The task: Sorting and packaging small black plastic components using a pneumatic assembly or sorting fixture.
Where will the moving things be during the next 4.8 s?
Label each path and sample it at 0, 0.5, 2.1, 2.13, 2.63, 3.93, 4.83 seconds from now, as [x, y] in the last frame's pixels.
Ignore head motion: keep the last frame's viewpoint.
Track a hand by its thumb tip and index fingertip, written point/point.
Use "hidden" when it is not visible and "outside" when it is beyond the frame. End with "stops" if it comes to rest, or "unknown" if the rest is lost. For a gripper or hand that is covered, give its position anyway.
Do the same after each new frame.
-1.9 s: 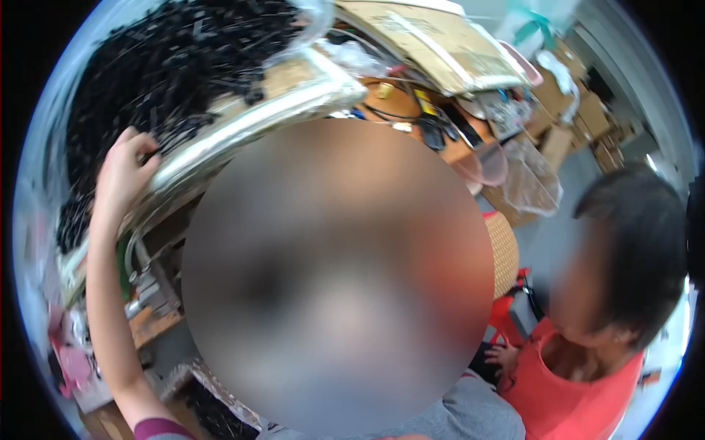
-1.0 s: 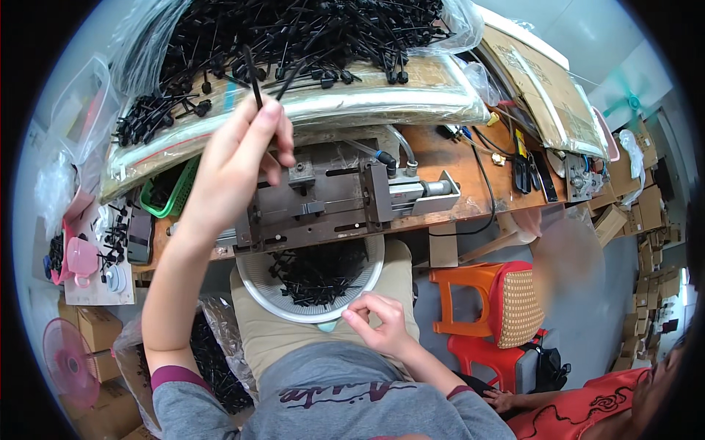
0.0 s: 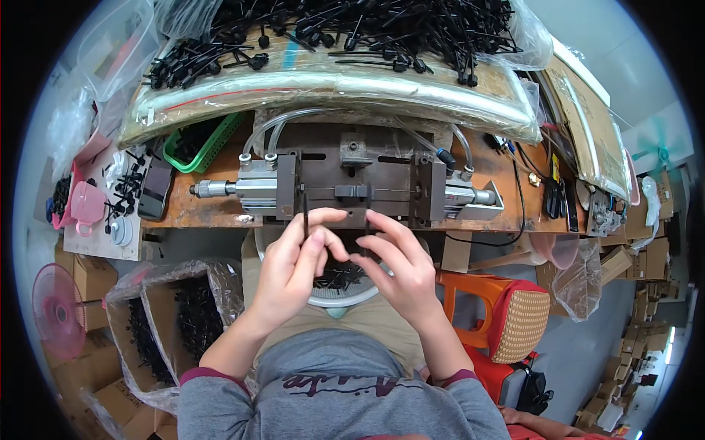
black plastic stem with knob: [368, 209] [355, 185] hidden hidden hidden hidden hidden
black plastic stem with knob: [305, 216] [304, 206] [355, 186] [355, 186] [353, 186] hidden hidden
black plastic stem with knob: hidden hidden hidden hidden hidden [399, 231] [414, 263]
left hand: [324, 233]/[340, 214] [313, 251]/[306, 190] [353, 242]/[355, 224] [353, 241]/[355, 224] [351, 240]/[352, 225] [350, 270]/[350, 249] [326, 211]/[329, 196]
right hand: [359, 260]/[366, 242] [350, 236]/[356, 224] [338, 302]/[340, 286] [338, 298]/[340, 283] [404, 204]/[411, 199] [383, 238]/[377, 226] [400, 280]/[400, 279]

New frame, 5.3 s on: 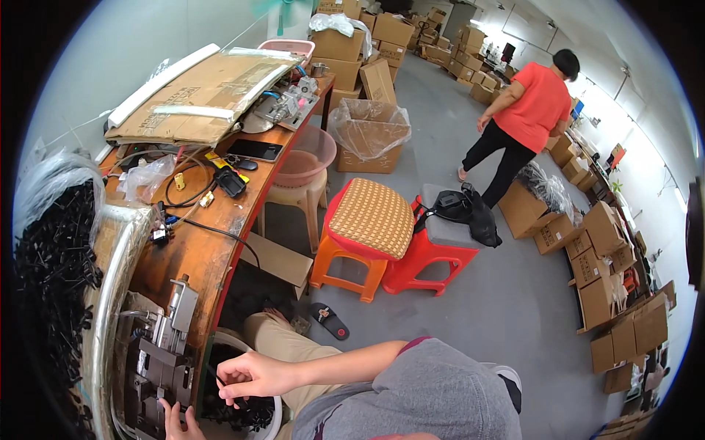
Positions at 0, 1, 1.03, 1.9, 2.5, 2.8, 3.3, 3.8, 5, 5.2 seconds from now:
black plastic stem with knob: [218, 381] [233, 372] [233, 371] [234, 380] [237, 388] [239, 389] [237, 393] [237, 394] [206, 394] [201, 393]
left hand: [183, 410]/[171, 404] [183, 407]/[172, 401] [183, 407]/[171, 401] [172, 403]/[171, 401] [182, 410]/[169, 404] [182, 410]/[170, 404] [188, 407]/[173, 401] [185, 411]/[174, 405] [198, 408]/[185, 406] [201, 410]/[186, 407]
right hand: [221, 392]/[232, 393] [242, 383]/[246, 388] [242, 382]/[246, 387] [244, 393]/[251, 395] [246, 399]/[253, 402] [248, 399]/[256, 401] [246, 402]/[255, 405] [243, 399]/[252, 406] [206, 402]/[210, 395] [200, 401]/[208, 394]

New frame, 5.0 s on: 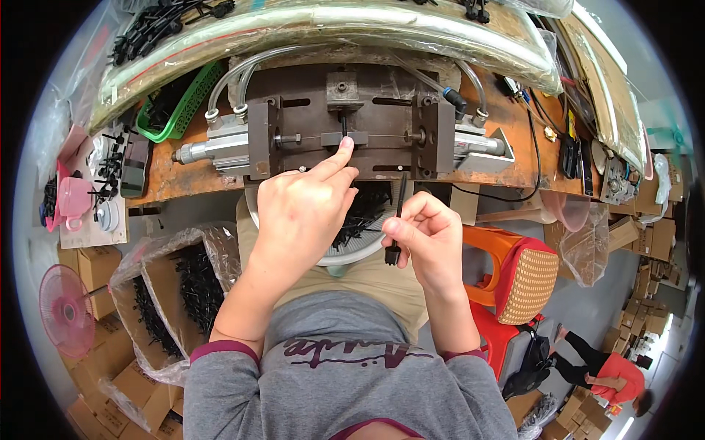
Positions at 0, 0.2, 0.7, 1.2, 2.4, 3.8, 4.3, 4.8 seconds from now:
black plastic stem with knob: [398, 218] [398, 211] [376, 201] [379, 202] [362, 203] [352, 141] hidden hidden
left hand: [349, 194]/[347, 177] [356, 206]/[351, 183] [357, 265]/[368, 240] [348, 275]/[352, 252] [339, 263]/[342, 246] [357, 207]/[355, 190] [357, 266]/[362, 228] [398, 310]/[390, 309]
right hand: [386, 220]/[396, 223] [385, 212]/[397, 219] [383, 191]/[369, 185] [404, 164]/[379, 177] [360, 205]/[352, 204] [361, 256]/[354, 249] [362, 268]/[359, 260] [351, 343]/[346, 327]

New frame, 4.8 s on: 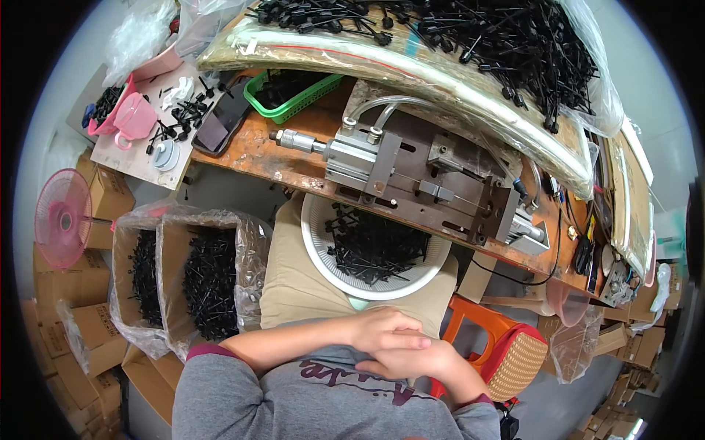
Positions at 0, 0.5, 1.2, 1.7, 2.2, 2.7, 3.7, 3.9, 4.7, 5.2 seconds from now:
black plastic stem with knob: hidden hidden hidden hidden [442, 236] [421, 233] [428, 188] [431, 187] hidden hidden
black plastic stem with knob: hidden hidden hidden hidden hidden [458, 236] [499, 260] [489, 253] [430, 190] [430, 187]
black plastic stem with knob: hidden hidden hidden hidden hidden hidden [477, 266] [466, 265] [521, 264] [504, 247]
left hand: [421, 345]/[408, 345] [411, 315]/[392, 320] [385, 304]/[378, 309] [378, 293]/[375, 301] [419, 245]/[414, 198] [420, 275]/[428, 253] [412, 237]/[419, 222] [418, 245]/[426, 223] [412, 242]/[419, 227] [415, 238]/[423, 222]
right hand: [361, 367]/[360, 352] [479, 43]/[464, 18] [456, 60]/[441, 32] [511, 24]/[502, 19] [447, 244]/[441, 208] [428, 257]/[439, 222] [474, 261]/[468, 250] [471, 256]/[460, 255] [516, 269]/[521, 232] [466, 286]/[505, 252]

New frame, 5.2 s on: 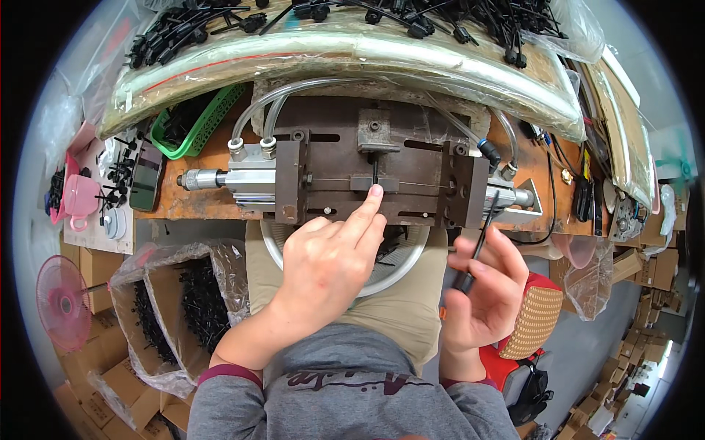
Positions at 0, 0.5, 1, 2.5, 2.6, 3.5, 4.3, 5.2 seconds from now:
black plastic stem with knob: [376, 176] [376, 192] hidden hidden hidden hidden hidden hidden
black plastic stem with knob: [479, 242] [408, 208] [378, 181] hidden hidden hidden hidden hidden
bunch of black plastic stems: hidden hidden hidden outside outside outside outside [422, 235]
left hand: [371, 240]/[374, 223] [365, 261]/[368, 242] [353, 323]/[354, 306] [352, 343]/[348, 307] [351, 342]/[348, 307] [359, 339]/[359, 308] [398, 218]/[389, 150] [361, 260]/[379, 238]
right hand: [435, 301]/[482, 249] [392, 256]/[404, 237] [365, 243]/[376, 226] [377, 8]/outside [375, 9]/outside outside outside [425, 222]/[389, 212]

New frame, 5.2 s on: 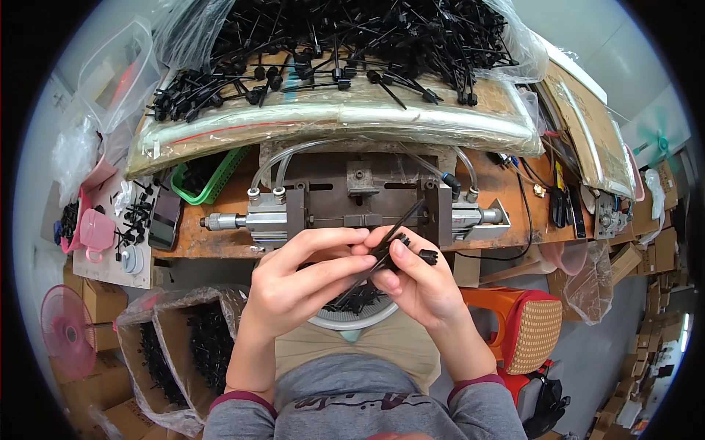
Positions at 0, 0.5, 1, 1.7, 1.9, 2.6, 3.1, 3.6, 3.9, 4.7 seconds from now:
bunch of black plastic stems: [399, 251] [457, 243] [463, 253] [409, 255] [395, 257] [450, 266] [457, 269] [426, 275] [414, 279] [450, 295]
black plastic stem with knob: [358, 280] [359, 224] [363, 217] hidden hidden hidden hidden hidden hidden hidden
black plastic stem with knob: hidden hidden hidden [396, 238] [386, 248] [361, 228] [362, 216] [362, 230] hidden hidden
black plastic stem with knob: hidden hidden hidden hidden hidden hidden hidden [412, 248] [394, 263] [363, 217]
left hand: [355, 276]/[366, 255] [363, 277]/[360, 261] [368, 269]/[365, 253] [399, 293]/[413, 270] [388, 295]/[404, 271] [362, 286]/[368, 264] [362, 270]/[365, 251] [400, 312]/[394, 278] [385, 313]/[385, 288] [364, 269]/[367, 251]
right hand: [399, 240]/[372, 236] [470, 251]/[460, 236] [448, 268]/[455, 240] [406, 266]/[405, 237] [399, 267]/[392, 236] [437, 277]/[447, 245] [426, 282]/[451, 252] [398, 288]/[404, 265] [390, 296]/[386, 269] [406, 300]/[436, 288]

